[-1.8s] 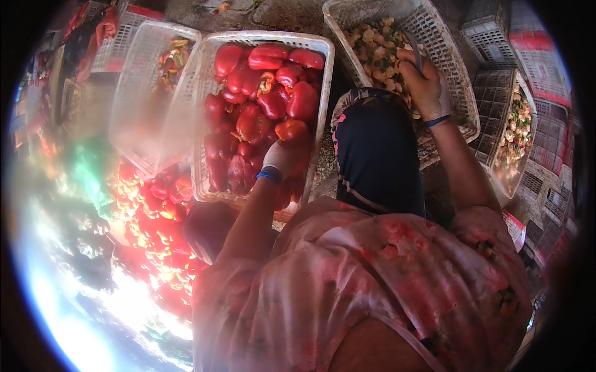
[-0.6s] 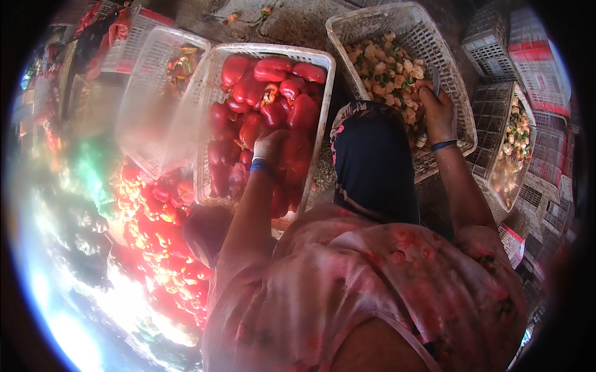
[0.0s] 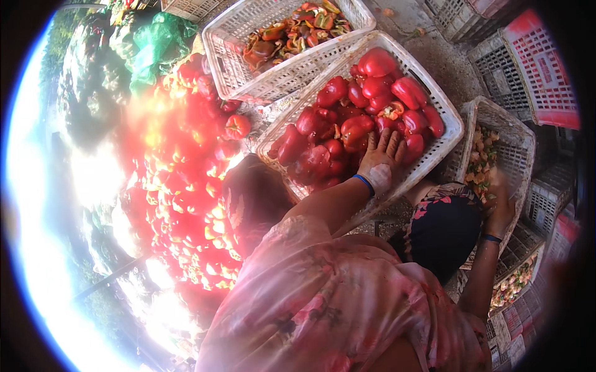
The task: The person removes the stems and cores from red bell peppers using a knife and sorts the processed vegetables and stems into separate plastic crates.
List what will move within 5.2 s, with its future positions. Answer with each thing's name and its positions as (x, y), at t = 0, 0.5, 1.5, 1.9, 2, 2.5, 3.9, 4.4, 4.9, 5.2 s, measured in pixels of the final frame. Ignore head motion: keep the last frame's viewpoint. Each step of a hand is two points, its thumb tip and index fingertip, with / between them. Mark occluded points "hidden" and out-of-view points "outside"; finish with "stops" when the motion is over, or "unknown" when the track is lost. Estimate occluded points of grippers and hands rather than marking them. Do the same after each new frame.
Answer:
curved knife with wooden handle: hidden hidden (357, 100) (280, 111) (293, 110) (366, 121) (382, 87) (377, 87) (400, 74) (370, 77)
red bell pepper with long stem: (238, 126) (238, 126) (231, 118) (266, 95) (276, 94) (297, 79) (325, 118) (325, 99) (319, 89) (344, 99)
left hand: (399, 166)/(402, 139) (332, 107)/(335, 103) (234, 119)/(225, 110) (272, 106)/(252, 76) (286, 109)/(264, 78) (277, 98)/(293, 61) (303, 107)/(338, 99) (312, 79)/(325, 72) (309, 67)/(326, 60) (342, 88)/(343, 77)
right hand: (502, 184)/(500, 178) (468, 75)/(450, 67) (349, 110)/(352, 90) (304, 121)/(291, 71) (315, 121)/(305, 69) (370, 123)/(369, 116) (372, 113)/(353, 97) (360, 104)/(372, 77) (367, 94)/(382, 70) (347, 91)/(360, 85)

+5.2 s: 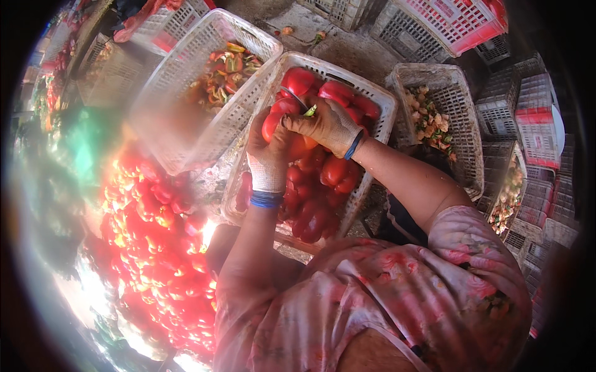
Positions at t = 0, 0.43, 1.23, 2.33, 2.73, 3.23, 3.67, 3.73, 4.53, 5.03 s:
curved knife with wooden handle: (298, 100) (306, 96) (311, 90) (302, 95) (303, 94) (293, 101) (302, 94) (300, 91) (342, 72) (393, 62)
red bell pepper with long stem: (284, 130) (288, 134) (292, 125) (293, 128) (295, 134) (291, 136) (286, 125) (283, 124) (289, 117) (340, 139)
pepper core with long green stem: hidden hidden hidden hidden hidden hidden hidden hidden (316, 88) (364, 51)
left hand: (279, 121)/(274, 111) (284, 118)/(280, 110) (280, 109)/(283, 105) (301, 130)/(309, 117) (297, 130)/(297, 119) (299, 133)/(293, 121) (304, 131)/(282, 119) (306, 134)/(273, 118) (288, 138)/(271, 117) (339, 150)/(333, 126)
right hand: (285, 122)/(292, 111) (300, 110)/(302, 119) (303, 105)/(302, 111) (302, 112)/(303, 111) (303, 108)/(305, 116) (291, 111)/(292, 112) (294, 113)/(297, 105) (292, 110)/(298, 104) (334, 62)/(319, 72) (384, 46)/(372, 46)

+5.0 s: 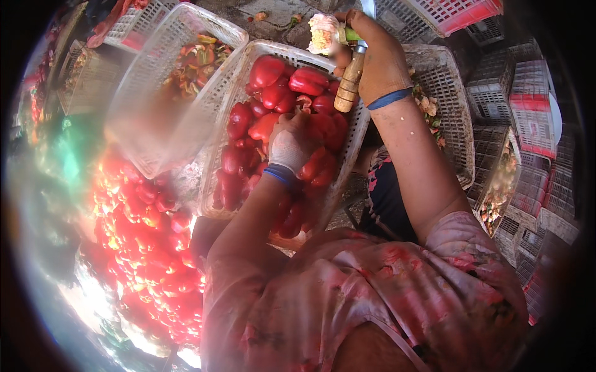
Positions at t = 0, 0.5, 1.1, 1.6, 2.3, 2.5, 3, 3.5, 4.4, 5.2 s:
curved knife with wooden handle: (361, 45) (381, 43) (463, 69) (409, 65) (319, 72) (282, 97) (181, 181) (240, 119) (256, 114) (251, 110)
red bell pepper with long stem: (315, 128) (329, 121) (340, 99) (340, 117) hidden hidden hidden hidden hidden hidden
lobed red bell pepper: hidden hidden hidden (171, 231) (187, 217) (184, 219) (133, 214) (188, 163) (182, 121) (237, 141)
pepper core with long green stem: (326, 34) (351, 19) (454, 42) hidden hidden hidden hidden hidden hidden hidden
left hand: (314, 140)/(307, 115) (334, 127)/(314, 107) (347, 110)/(346, 100) (347, 105)/(337, 99) (193, 211)/(190, 210) (191, 209)/(184, 207) (150, 227)/(132, 185) (216, 167)/(188, 130) (202, 128)/(177, 101) (231, 142)/(237, 121)
right hand: (349, 27)/(336, 28) (387, 8)/(367, 14) (479, 51)/(462, 43) (445, 125)/(444, 117) (294, 60)/(306, 57) (255, 86)/(272, 84) (183, 196)/(172, 166) (220, 145)/(222, 91) (233, 102)/(230, 110) (236, 131)/(223, 128)

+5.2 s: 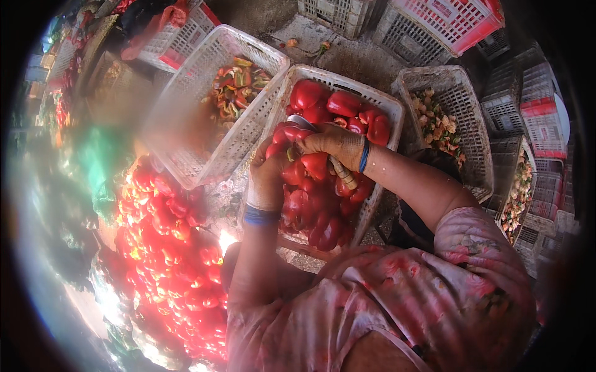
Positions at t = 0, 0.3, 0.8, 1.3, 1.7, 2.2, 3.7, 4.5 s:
curved knife with wooden handle: (307, 125) (304, 125) (284, 118) (323, 196) (325, 171) (327, 133) (460, 88) hidden
lobed red bell pepper: (296, 151) (297, 159) (247, 171) (209, 167) (208, 179) (260, 169) (331, 186) hidden
red pepper half: hidden hidden (289, 152) (325, 204) (349, 182) (338, 191) hidden hidden
left hand: (284, 154)/(288, 136) (288, 165)/(290, 142) (235, 152)/(241, 137) (189, 149)/(197, 149) (189, 153)/(186, 155) (263, 149)/(268, 137) (337, 188)/(333, 183) (232, 271)/(231, 279)
right hand: (295, 142)/(279, 140) (302, 145)/(289, 147) (289, 152)/(276, 150) (339, 220)/(316, 184) (337, 215)/(337, 209) (315, 166)/(312, 151) (451, 100)/(453, 92) (385, 85)/(381, 63)

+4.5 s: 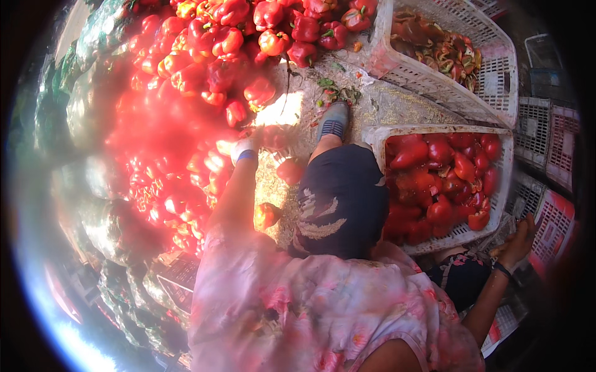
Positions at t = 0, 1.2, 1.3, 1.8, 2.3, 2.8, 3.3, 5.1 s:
curved knife with wooden handle: hidden (494, 189) (485, 188) (513, 192) (494, 181) (509, 186) (520, 193) hidden
dark red bell pepper: (271, 139) (509, 186) (505, 187) (505, 184) (486, 186) (502, 182) (504, 185) (497, 121)
red pepper half: hidden hidden hidden hidden hidden hidden (502, 199) (406, 200)
left hand: (261, 130)/(246, 132) (492, 190)/(514, 164) (493, 195)/(508, 171) (505, 173)/(508, 154) (493, 176)/(484, 166) (497, 179)/(488, 170) (498, 186)/(493, 172) (493, 95)/(500, 97)
right hand: (523, 224)/(531, 215) (488, 199)/(521, 174) (482, 195)/(510, 171) (511, 196)/(503, 168) (489, 186)/(487, 166) (500, 187)/(504, 178) (512, 188)/(504, 181) (404, 208)/(405, 191)

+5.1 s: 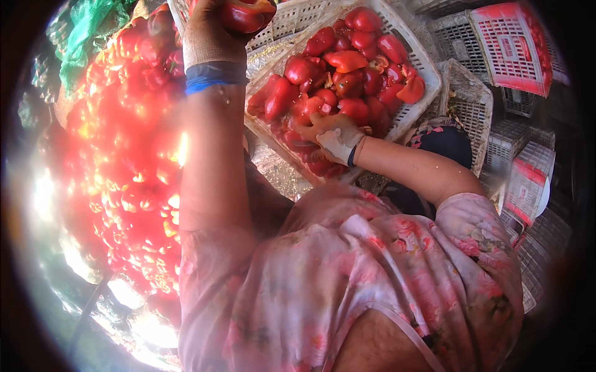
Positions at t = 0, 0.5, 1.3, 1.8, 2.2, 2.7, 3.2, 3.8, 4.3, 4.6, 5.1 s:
curved knife with wooden handle: hidden hidden (384, 45) (381, 56) (405, 46) (400, 59) (415, 57) (392, 64) hidden hidden hidden
dark red bell pepper: (246, 14) (244, 19) (364, 51) (362, 50) (366, 58) (312, 100) (293, 103) (269, 108) stops
red pepper half: (303, 136) (291, 143) hidden hidden hidden hidden hidden hidden hidden hidden hidden
seedy pepper core with stem: hidden hidden hidden hidden (380, 44) (367, 55) (385, 50) (359, 70) (474, 68) hidden hidden
left hand: outside outside (382, 80)/(372, 45) (355, 70)/(349, 49) (364, 75)/(362, 58) (289, 114)/(284, 107) (273, 99)/(256, 94) (370, 95)/(339, 48) (387, 106)/(382, 64) (186, 96)/(167, 82) (188, 183)/(178, 188)
right hand: (303, 144)/(297, 129) (293, 146)/(297, 143) (363, 49)/(356, 45) (367, 59)/(371, 38) (383, 49)/(373, 44) (394, 46)/(381, 53) (409, 49)/(394, 58) (379, 58)/(370, 69) (487, 66)/(482, 74) (489, 113)/(492, 119) (488, 56)/(495, 57)

